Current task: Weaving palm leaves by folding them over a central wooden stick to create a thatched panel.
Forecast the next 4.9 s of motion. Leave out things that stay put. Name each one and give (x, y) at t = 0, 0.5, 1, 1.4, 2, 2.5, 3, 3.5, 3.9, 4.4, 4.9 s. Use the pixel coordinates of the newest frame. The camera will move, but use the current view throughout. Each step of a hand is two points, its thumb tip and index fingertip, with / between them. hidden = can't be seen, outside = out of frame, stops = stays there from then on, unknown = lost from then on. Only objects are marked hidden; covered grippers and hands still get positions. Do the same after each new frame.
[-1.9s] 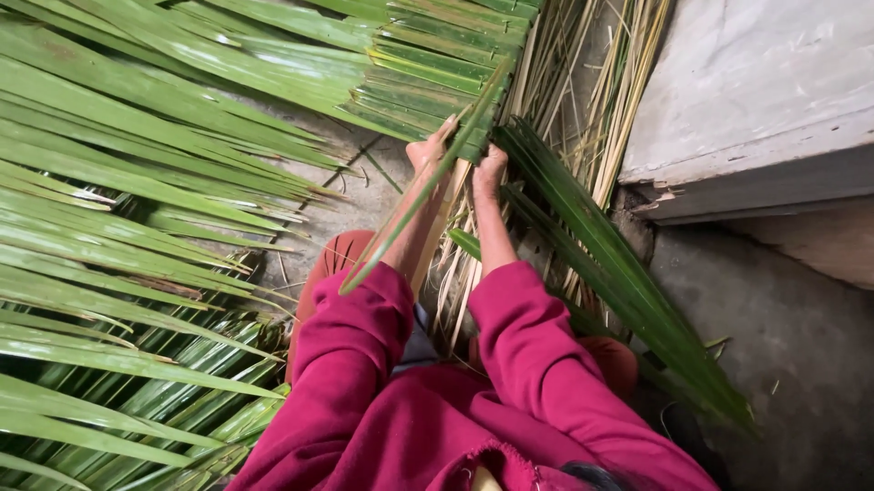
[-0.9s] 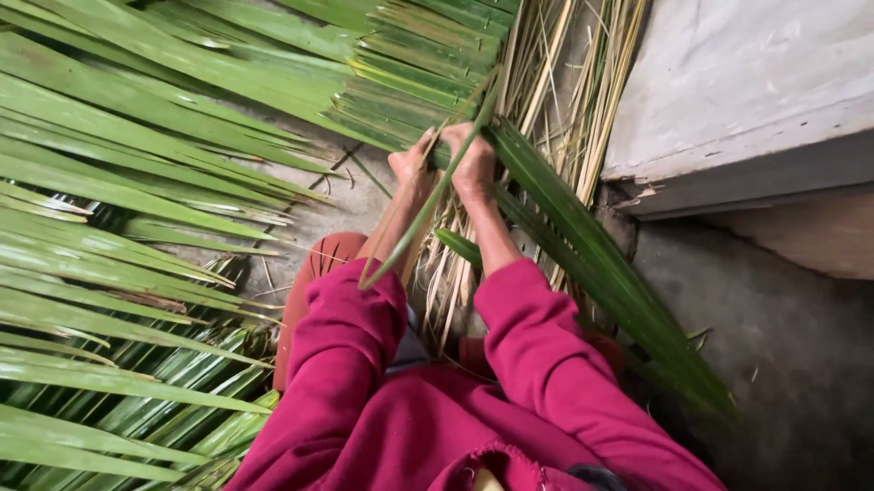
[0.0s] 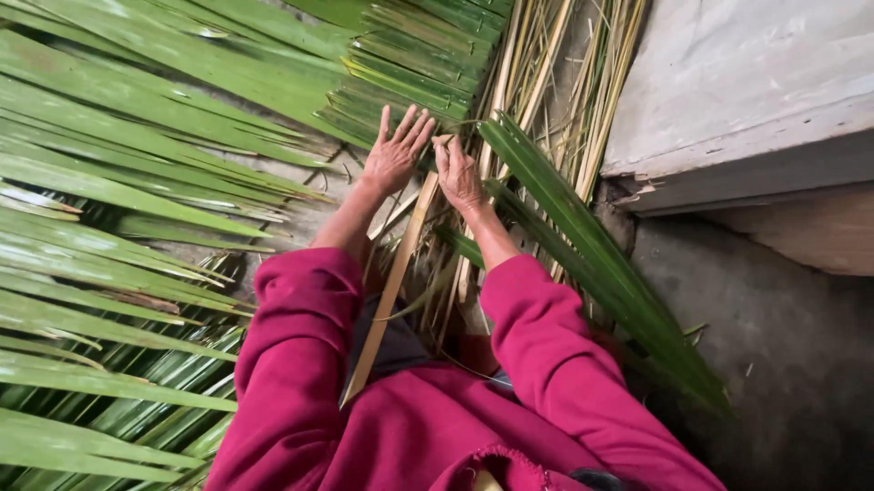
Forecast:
long thin green stitching strip: (457, 130) (457, 83) (474, 79) (462, 61) (443, 82) (464, 66) (462, 71) (463, 75) (471, 72) (461, 71) (459, 83)
left hand: (411, 166)/(432, 121) (419, 149)/(432, 117) (415, 152)/(433, 121) (414, 156)/(430, 123) (416, 158)/(434, 127) (422, 155)/(437, 119) (426, 152)/(437, 122) (424, 157)/(436, 124) stops
right hand: (440, 147)/(437, 147) (468, 201)/(451, 213) (509, 85)/(507, 70) (467, 91)/(465, 86) (457, 99)/(451, 95) (436, 160)/(442, 140) (437, 159)/(437, 150) (434, 151)/(436, 154) (425, 159)/(432, 146) (415, 172)/(425, 146) (420, 173)/(427, 154)

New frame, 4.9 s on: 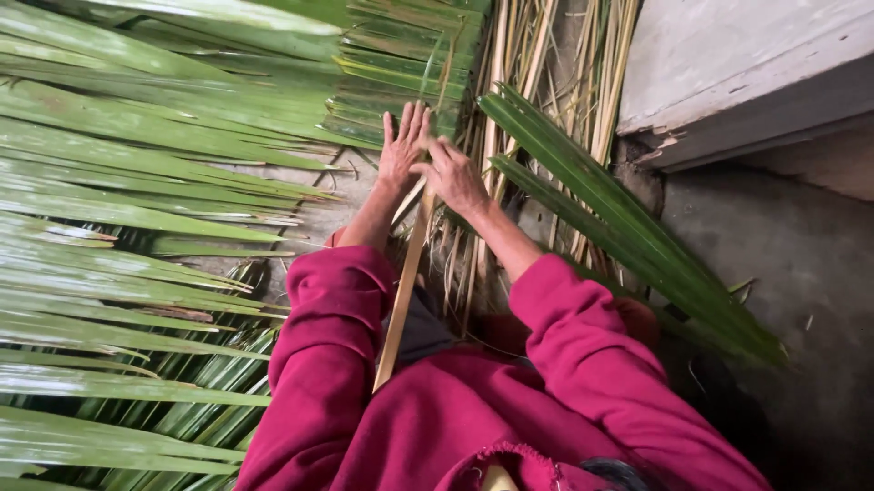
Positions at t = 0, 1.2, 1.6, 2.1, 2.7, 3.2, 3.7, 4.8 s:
thatched palm leaf panel on a wooden stick: (403, 68) (400, 68) (402, 66) (404, 70) (401, 73) (402, 80) (401, 84) (401, 87)
long thin green stitching strip: (440, 65) (455, 94) (438, 92) (420, 151) (413, 76) (409, 87) (396, 98) (442, 112)
right hand: (413, 165)/(419, 145) (412, 164)/(419, 147) (413, 169)/(418, 166) (401, 169)/(404, 170) (427, 149)/(426, 146) (422, 172)/(427, 173) (418, 196)/(427, 200) (416, 196)/(416, 188)

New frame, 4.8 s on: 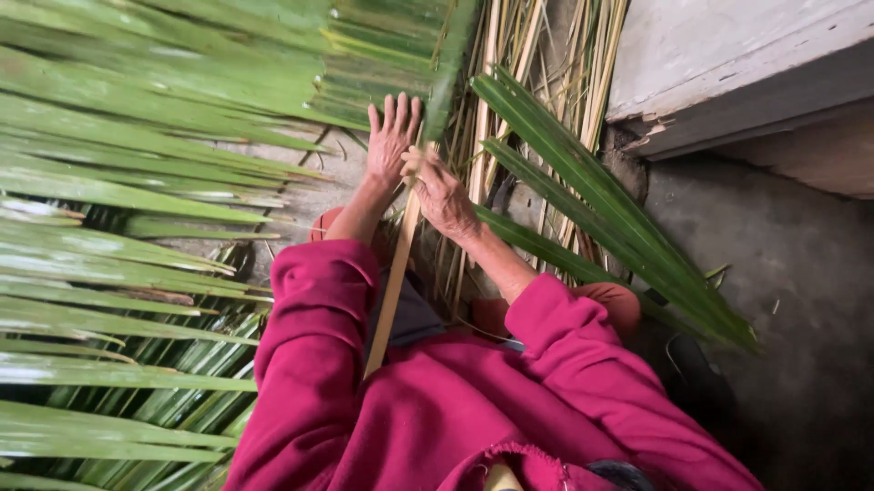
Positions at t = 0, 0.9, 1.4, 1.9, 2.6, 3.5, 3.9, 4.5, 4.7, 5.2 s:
long thin green stitching strip: (444, 82) (391, 65) (399, 89) (383, 115) stops
pair of long green palm leaves: (574, 213) (574, 213) (583, 208) (573, 218) (576, 215) (535, 199) (540, 198) (572, 210) (555, 201) (491, 166)
left hand: (410, 135)/(413, 98) (408, 132)/(416, 98) (415, 168)/(407, 141) (452, 213)/(453, 209) (483, 226)/(473, 219) (488, 174)/(487, 166) (506, 190)/(505, 180) (490, 181)/(490, 192) (437, 163)/(437, 173) (393, 142)/(393, 150)
right hand: (406, 176)/(406, 168) (412, 168)/(410, 166) (532, 177)/(542, 161) (528, 211)/(536, 190) (540, 205)/(550, 182) (524, 165)/(530, 149) (509, 168)/(508, 145) (488, 178)/(482, 161) (460, 161)/(458, 146) (447, 148)/(450, 142)

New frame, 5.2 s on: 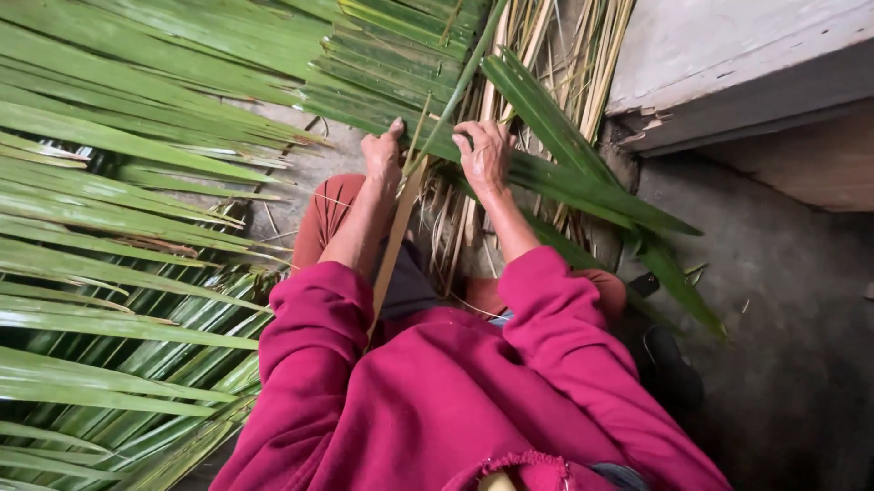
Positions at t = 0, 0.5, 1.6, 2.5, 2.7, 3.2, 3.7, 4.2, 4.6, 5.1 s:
thatched palm leaf panel on a wooden stick: (403, 49) (403, 49) (403, 49) (407, 44) (408, 43) (414, 31) (421, 3) outside outside outside
pair of long green palm leaves: (498, 161) (478, 162) (472, 164) (480, 165) (479, 171) (476, 159) (449, 123) (430, 78) (402, 72) (366, 70)
left hand: (394, 124)/(393, 132) (388, 120)/(387, 129) (395, 127)/(394, 134) (418, 129)/(418, 150) (419, 134)/(420, 154) (419, 127)/(419, 140) (427, 115)/(426, 135) (428, 75)/(421, 107) (392, 48)/(377, 67) (359, 43)/(356, 68)
right hand: (453, 137)/(456, 131) (451, 138)/(467, 141) (428, 135)/(449, 143) (431, 127)/(457, 138) (439, 131)/(459, 140) (432, 120)/(464, 127) (446, 107)/(454, 116) (438, 63)/(451, 68) (439, 63)/(446, 70) (440, 81)/(460, 85)

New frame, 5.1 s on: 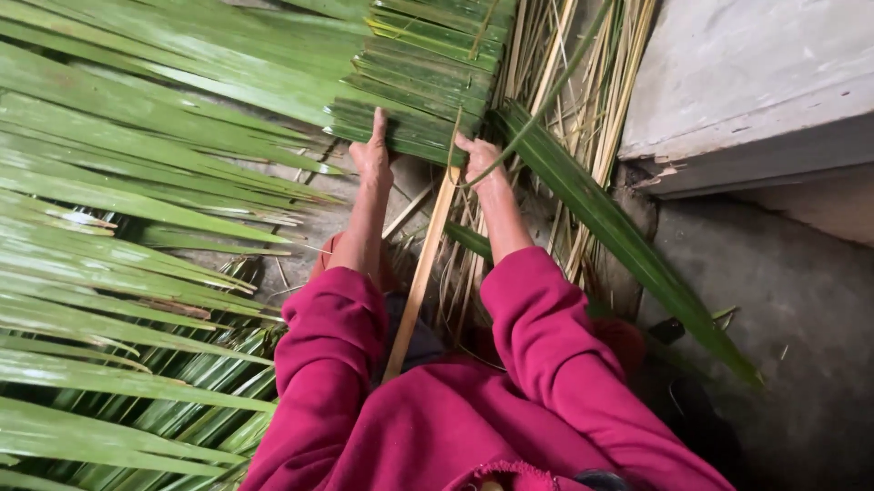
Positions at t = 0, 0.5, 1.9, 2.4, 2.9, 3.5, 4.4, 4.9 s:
thatched palm leaf panel on a wooden stick: (426, 65) (426, 64) (428, 78) (428, 78) (419, 86) (414, 77) (412, 73) (417, 63)
pair of long green palm leaves: (389, 130) (388, 126) (349, 166) (366, 133) (364, 129) (363, 120) stops
left hand: (384, 108)/(380, 128) (388, 94)/(367, 121) (379, 134)/(376, 163) (384, 110)/(381, 138) (380, 103)/(374, 129) (380, 99)/(369, 125) (444, 126)/(427, 136) (433, 131)/(433, 137)
right hand: (456, 137)/(474, 139) (455, 139)/(470, 145) (471, 143)/(477, 138) (474, 138)/(478, 142) (462, 145)/(474, 140) (453, 124)/(473, 117) (439, 125)/(469, 114) (484, 103)/(504, 71)

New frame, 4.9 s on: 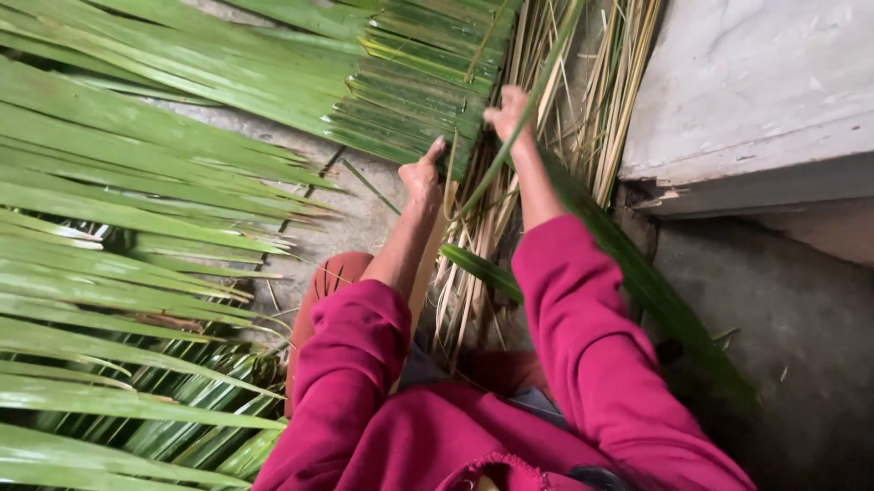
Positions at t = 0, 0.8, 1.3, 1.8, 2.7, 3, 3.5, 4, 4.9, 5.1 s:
long thin green stitching strip: (533, 102) (629, 229) (645, 311) (513, 334) (414, 249) (343, 169) (388, 281) (447, 289) (454, 290) (441, 272)
left hand: (440, 143)/(439, 149) (441, 142)/(440, 164) (440, 143)/(439, 158) (437, 144)/(428, 158) (447, 128)/(438, 139) (447, 121)/(439, 131) (445, 123)/(435, 135) (440, 126)/(433, 138) (436, 138)/(428, 150) (437, 137)/(430, 149)
right hand: (488, 118)/(506, 89) (513, 61)/(504, 58) (475, 124)/(475, 123) (458, 128)/(461, 131) (483, 129)/(478, 121) (458, 177)/(464, 165) (474, 155)/(476, 149) (459, 149)/(461, 141) (440, 148)/(446, 144) (449, 137)/(456, 139)

